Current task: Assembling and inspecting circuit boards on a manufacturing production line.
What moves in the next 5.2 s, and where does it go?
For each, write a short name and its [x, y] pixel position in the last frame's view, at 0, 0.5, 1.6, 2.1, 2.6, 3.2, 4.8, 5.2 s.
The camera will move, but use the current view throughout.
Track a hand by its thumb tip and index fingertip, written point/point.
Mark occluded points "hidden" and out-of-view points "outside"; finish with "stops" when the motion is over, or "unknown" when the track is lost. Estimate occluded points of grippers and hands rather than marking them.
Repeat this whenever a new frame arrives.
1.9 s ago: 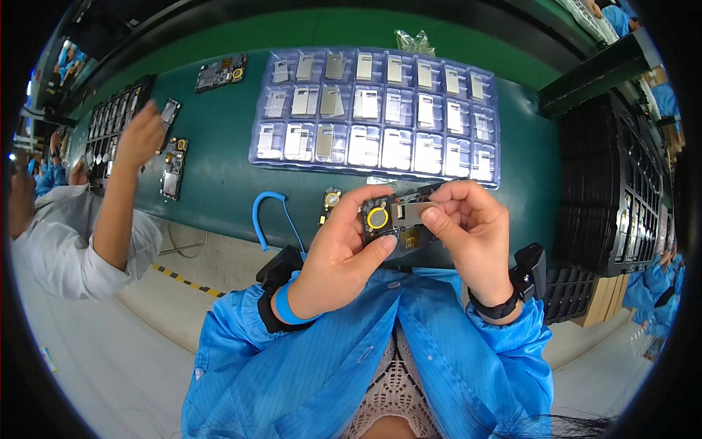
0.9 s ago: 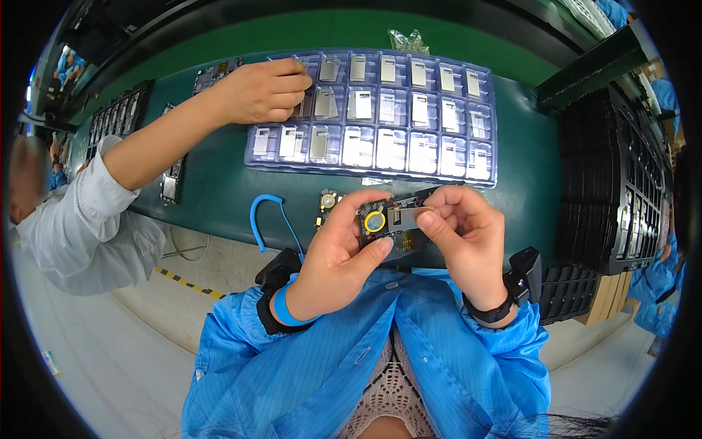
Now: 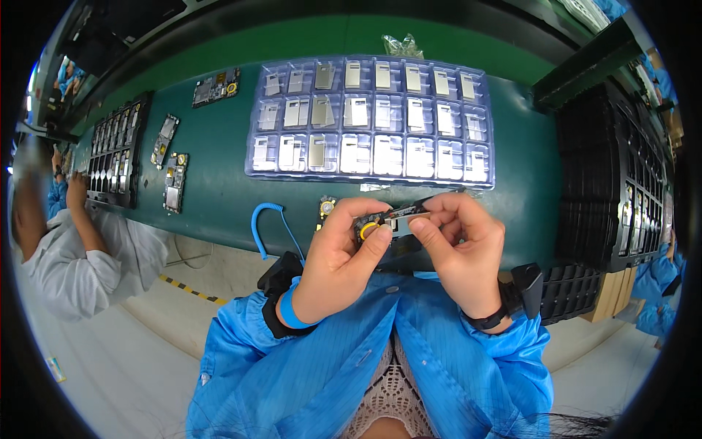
circuit board with yellow ring: [401, 223] [405, 218] [410, 235] [412, 229] [439, 225] [635, 198] hidden [640, 218]
circuit board with yellow ring: [175, 182] [175, 182] [175, 182] [175, 182] [175, 182] [175, 182] [166, 181] [317, 161]
silver metal shield cover: [404, 224] [402, 226] [406, 228] [412, 218] [440, 217] [655, 200] hidden hidden
left hand: [388, 234]/[386, 208] [386, 231]/[379, 209] [389, 227]/[382, 207] [393, 217]/[390, 199] [428, 216]/[425, 197] [359, 159]/[346, 130] [184, 193]/[150, 194] [328, 210]/[265, 180]
right hand: [420, 222]/[428, 211] [418, 220]/[432, 216] [425, 217]/[441, 207] [428, 221]/[438, 202] [457, 215]/[465, 203] [654, 215]/[653, 217] [599, 205]/[605, 182] [324, 177]/[323, 155]

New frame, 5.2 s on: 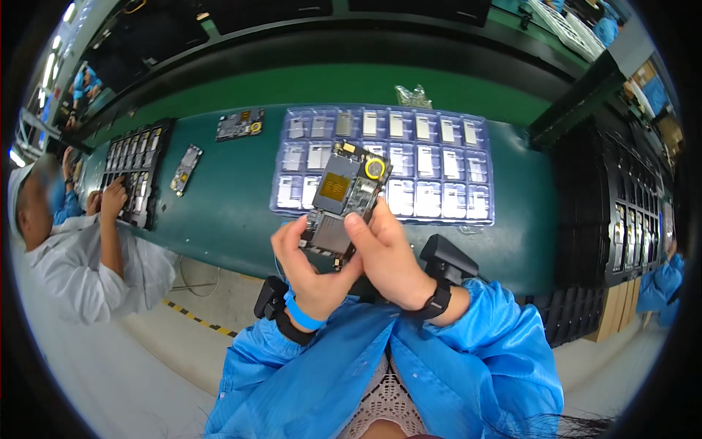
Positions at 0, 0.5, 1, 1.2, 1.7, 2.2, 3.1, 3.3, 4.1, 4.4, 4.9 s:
circuit board with yellow ring: [344, 203] [364, 211] [390, 223] [403, 233] [425, 244] [428, 245] [431, 245] [430, 244] [428, 246] [429, 248] [433, 252]
silver metal shield cover: hidden hidden [466, 158] [438, 224] [427, 242] [429, 243] [433, 242] [431, 244] stops
left hand: [350, 246]/[298, 217] [342, 225]/[335, 199] [371, 245]/[355, 198] [388, 255]/[373, 208] [416, 267]/[407, 219] [419, 268]/[413, 221] [420, 266]/[416, 219] [419, 260]/[415, 224] [413, 252]/[407, 234] stops
right hand: [350, 217]/[348, 197] [448, 167]/[458, 168] [468, 168]/[471, 162] [450, 221]/[444, 209] [440, 239]/[441, 235] [442, 239]/[443, 236] [445, 240]/[446, 235] [444, 241]/[448, 232] [440, 243]/[460, 234] [439, 245]/[459, 236] [446, 251]/[459, 237]

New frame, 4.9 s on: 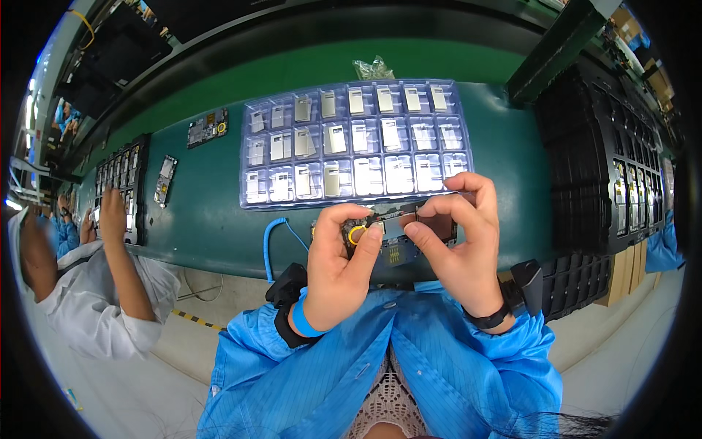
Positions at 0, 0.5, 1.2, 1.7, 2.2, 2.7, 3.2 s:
circuit board with yellow ring: [399, 232] [393, 214] [398, 219] [401, 230] [404, 235] [407, 230] [411, 229]
left hand: [375, 233]/[365, 213] [373, 230]/[360, 211] [378, 235]/[367, 215] [378, 234]/[366, 212] [382, 232]/[370, 211] [386, 218]/[381, 197] [391, 221]/[383, 198]
right hand: [415, 229]/[426, 212] [415, 225]/[423, 214] [419, 220]/[428, 217] [417, 216]/[429, 199] [416, 222]/[428, 206] [421, 220]/[428, 201] [425, 219]/[435, 198]

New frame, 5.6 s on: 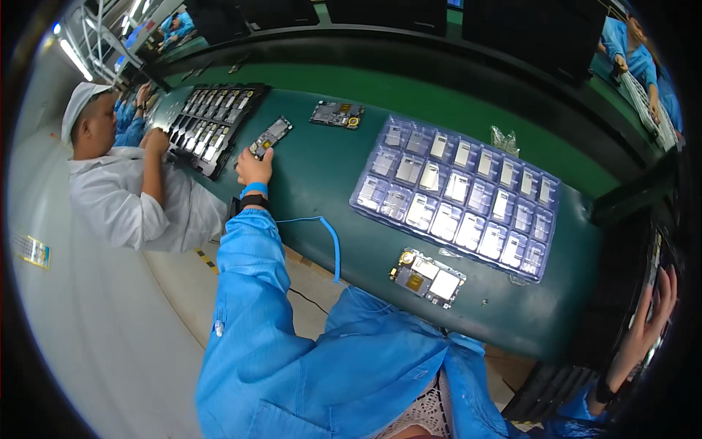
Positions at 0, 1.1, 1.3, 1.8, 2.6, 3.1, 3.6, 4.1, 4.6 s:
circuit board with yellow ring: [270, 137] [414, 204] [464, 242] [482, 280] [482, 280] [489, 280] [491, 284] [494, 292] [498, 294]
silver metal shield cover: hidden [502, 244] [509, 247] [484, 278] [478, 279] [477, 282] [476, 284] [477, 289] [482, 283]
left hand: [271, 151]/[248, 146] [338, 206]/[327, 174] [397, 242]/[393, 203] [455, 288]/[463, 250] [460, 293]/[471, 255] [462, 283]/[466, 260] [463, 285]/[465, 264] [466, 287]/[467, 268] [472, 278]/[471, 260]

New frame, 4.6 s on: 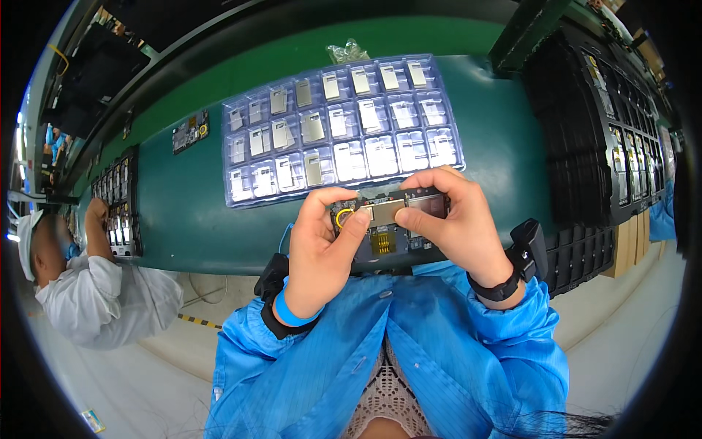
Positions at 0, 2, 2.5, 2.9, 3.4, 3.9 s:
circuit board with yellow ring: [389, 222] hidden hidden [615, 88] stops
circuit board with yellow ring: [190, 131] [198, 130] [175, 128] [294, 173] [296, 151] [334, 190]
left hand: [365, 214]/[354, 194] [195, 136]/[174, 150] [169, 133]/[151, 126] [279, 189]/[234, 148] [265, 178]/[260, 161] [307, 207]/[296, 177]

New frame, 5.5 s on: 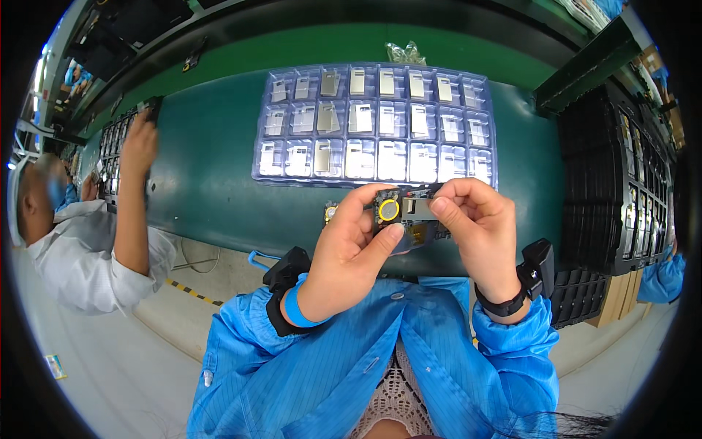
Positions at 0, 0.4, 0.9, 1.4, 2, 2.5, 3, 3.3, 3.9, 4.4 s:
circuit board with yellow ring: [417, 212] [418, 212] [420, 213] [418, 213] [423, 216] [427, 218] [430, 224] [430, 227] [435, 223] [453, 228]
silver metal shield cover: [420, 207] [420, 208] [424, 209] [421, 211] [422, 220] [421, 221] [424, 221] [424, 222] [431, 212] [456, 212]
left hand: [398, 231]/[392, 188] [399, 230]/[393, 187] [402, 229]/[397, 188] [403, 229]/[397, 189] [405, 224]/[392, 203] [405, 225]/[393, 205] [406, 224]/[395, 204] [406, 223]/[395, 203] [412, 211]/[403, 191] [427, 211]/[422, 180]
right hand: [434, 200]/[436, 200] [435, 201]/[438, 201] [439, 202]/[440, 201] [438, 204]/[444, 199] [438, 213]/[452, 207] [435, 215]/[458, 200] [435, 215]/[457, 194] [439, 217]/[457, 197] [448, 216]/[459, 195] [493, 225]/[491, 202]

